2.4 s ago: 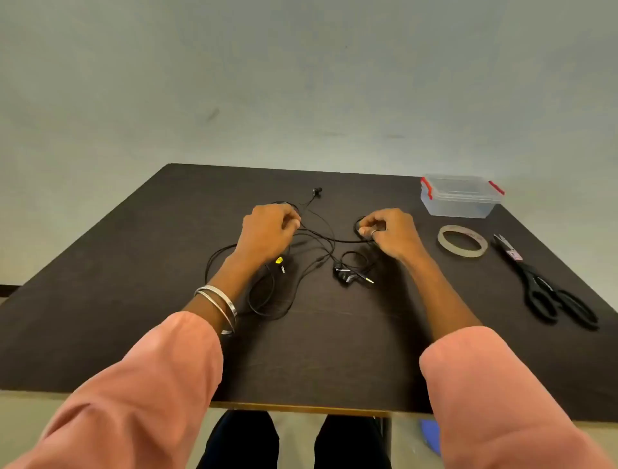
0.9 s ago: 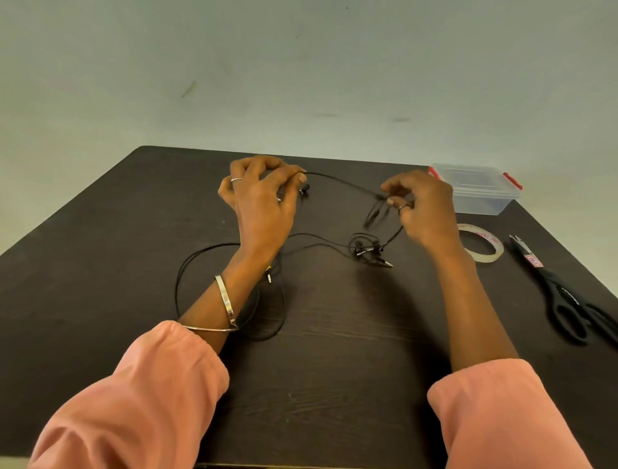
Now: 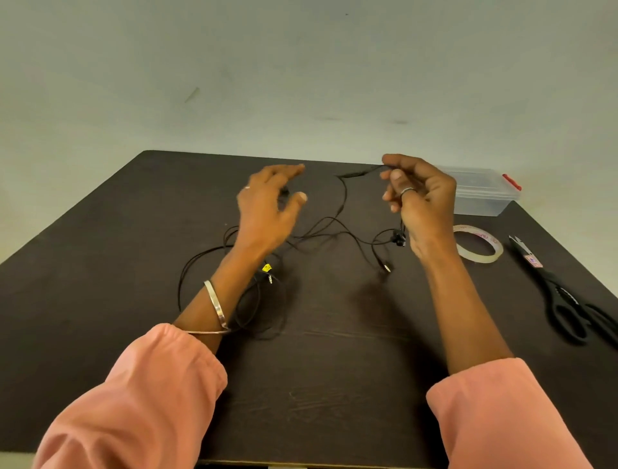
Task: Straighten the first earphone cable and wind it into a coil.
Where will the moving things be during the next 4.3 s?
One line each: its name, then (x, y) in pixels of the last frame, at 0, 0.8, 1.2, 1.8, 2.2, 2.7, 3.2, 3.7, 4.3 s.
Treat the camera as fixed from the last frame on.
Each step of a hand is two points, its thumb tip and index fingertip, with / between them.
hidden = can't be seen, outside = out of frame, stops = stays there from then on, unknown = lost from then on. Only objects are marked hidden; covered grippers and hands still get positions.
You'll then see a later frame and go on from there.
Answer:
black earphones with plain plug: (352, 215) (346, 202) (341, 198) (340, 201) (359, 187) (335, 162) (339, 181) (340, 227) (380, 199)
left hand: (303, 192)/(301, 164) (278, 164)/(282, 167) (263, 147)/(270, 155) (344, 105)/(343, 116) (323, 48)/(319, 54) outside/(274, 5) (273, 23)/(275, 44) (379, 84)/(369, 90) (249, 148)/(246, 160)
right hand: (396, 173)/(386, 160) (391, 191)/(390, 181) (404, 199)/(408, 192) (352, 182)/(352, 147) (388, 133)/(372, 129) (387, 178)/(374, 177) (403, 217)/(392, 250) (379, 108)/(356, 139) (534, 144)/(510, 161)

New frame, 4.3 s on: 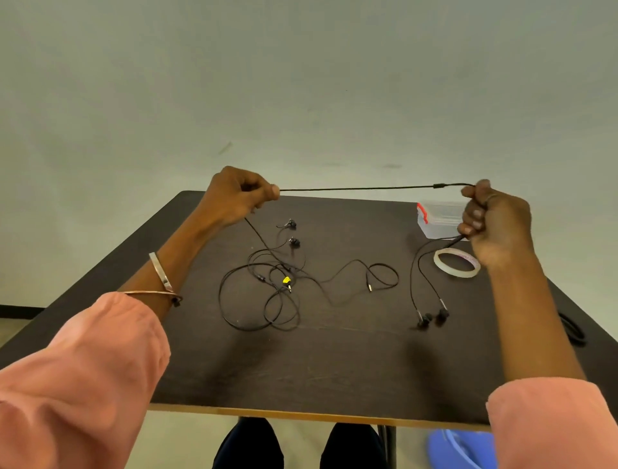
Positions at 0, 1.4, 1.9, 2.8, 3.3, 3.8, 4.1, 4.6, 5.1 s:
black earphones with plain plug: (372, 222) (387, 238) (364, 244) (376, 266) (387, 278) (397, 283) (377, 279) (404, 285) (382, 284)
left hand: (280, 188)/(277, 196) (288, 160)/(296, 176) (351, 137)/(350, 150) (314, 154)/(317, 175) (350, 183)/(353, 205) (331, 221)/(340, 234) (336, 232)/(349, 232) (332, 241)/(335, 221) (329, 258)/(325, 229)
right hand: (477, 183)/(461, 195) (464, 197)/(449, 195) (346, 170)/(341, 171) (424, 204)/(438, 200) (375, 188)/(363, 206) (409, 212)/(399, 206) (349, 233)/(336, 208) (339, 251)/(335, 256) (339, 247)/(338, 253)

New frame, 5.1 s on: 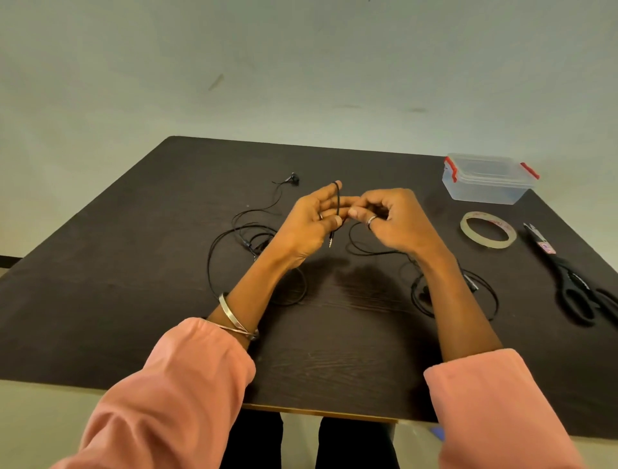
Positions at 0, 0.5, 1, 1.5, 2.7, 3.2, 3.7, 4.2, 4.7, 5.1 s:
black earphones with plain plug: (401, 256) (411, 258) (423, 257) (412, 264) (372, 245) (394, 254) (384, 240) (368, 241) (384, 247) (386, 241)
left hand: (338, 223)/(335, 187) (355, 241)/(370, 212) (338, 204)/(340, 175) (340, 232)/(353, 199) (319, 205)/(331, 192) (351, 224)/(374, 224) (344, 207)/(363, 206) (322, 204)/(331, 182) (344, 226)/(367, 222) (351, 229)/(372, 223)
right hand: (351, 210)/(350, 217) (357, 203)/(364, 202) (342, 222)/(337, 229) (356, 204)/(357, 215) (335, 235)/(334, 242) (353, 211)/(366, 212) (369, 190)/(365, 203) (337, 240)/(331, 247) (356, 215)/(358, 221) (366, 196)/(369, 200)

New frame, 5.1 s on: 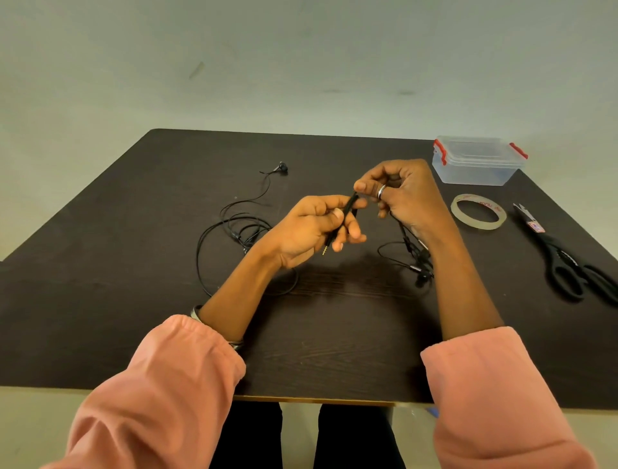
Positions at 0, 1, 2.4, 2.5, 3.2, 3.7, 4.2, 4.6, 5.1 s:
black earphones with plain plug: (377, 227) (334, 184) (323, 204) (326, 205) (319, 211) (335, 210) (351, 207) (302, 181) (317, 205)
left hand: (341, 216)/(362, 209) (292, 169)/(307, 152) (299, 178)/(299, 153) (309, 187)/(309, 158) (294, 182)/(307, 171) (317, 203)/(331, 191) (332, 185)/(362, 198) (281, 163)/(297, 148) (305, 186)/(307, 171)
right hand: (355, 182)/(358, 186) (387, 193)/(363, 180) (334, 223)/(315, 203) (341, 215)/(325, 201) (344, 230)/(324, 225) (357, 192)/(339, 184) (361, 175)/(358, 177) (325, 216)/(311, 216) (338, 204)/(333, 217)

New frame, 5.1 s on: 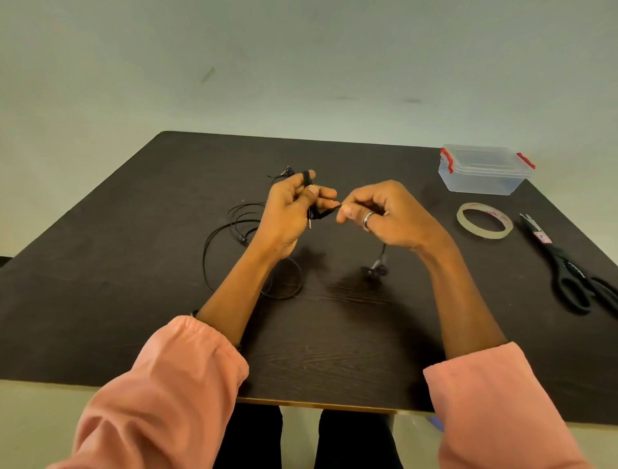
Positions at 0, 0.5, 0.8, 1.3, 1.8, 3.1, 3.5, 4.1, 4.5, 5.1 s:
black earphones with plain plug: (323, 208) (351, 221) (341, 205) (327, 195) (341, 194) (339, 209) (338, 200) (334, 203) (330, 200) (332, 205)
left hand: (311, 189)/(314, 174) (349, 200)/(368, 222) (326, 175)/(349, 190) (303, 166)/(335, 177) (320, 175)/(335, 194) (327, 184)/(344, 199) (320, 177)/(336, 191) (316, 181)/(330, 199) (311, 181)/(331, 182) (318, 171)/(324, 181)
right hand: (343, 208)/(338, 220) (357, 191)/(358, 191) (350, 195)/(345, 184) (330, 197)/(326, 203) (354, 187)/(346, 191) (339, 210)/(335, 189) (348, 187)/(343, 172) (344, 186)/(340, 181) (353, 196)/(341, 190) (326, 213)/(326, 198)

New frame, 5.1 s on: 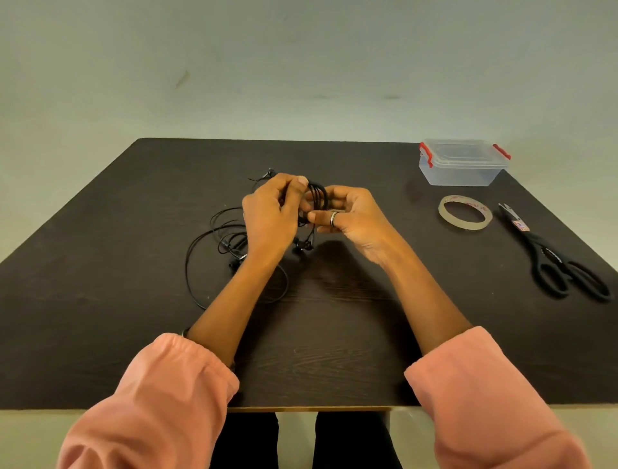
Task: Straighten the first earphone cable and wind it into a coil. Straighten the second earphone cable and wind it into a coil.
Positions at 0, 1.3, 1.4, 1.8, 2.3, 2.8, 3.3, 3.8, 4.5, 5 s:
black earphones with plain plug: (312, 208) (377, 254) (376, 254) (377, 264) stops
black earphones with yellow tag: (232, 245) (232, 245) (232, 245) (232, 245) (232, 245) (236, 257) (238, 251) (208, 243) (191, 249) (216, 230)
left hand: (298, 174)/(305, 183) (356, 223)/(353, 225) (353, 222)/(351, 225) (317, 183)/(325, 181) (209, 211)/(214, 209) (218, 239)/(208, 226) (181, 209)/(187, 213) (181, 111)/(185, 105) (15, 102)/(11, 68) (39, 139)/(60, 143)
right hand: (309, 215)/(308, 200) (394, 209)/(390, 228) (393, 208)/(388, 226) (405, 193)/(393, 203) (247, 230)/(251, 232) (244, 239)/(254, 242) (274, 217)/(266, 211) (187, 166)/(188, 145) (238, 218)/(232, 195) (211, 160)/(199, 175)

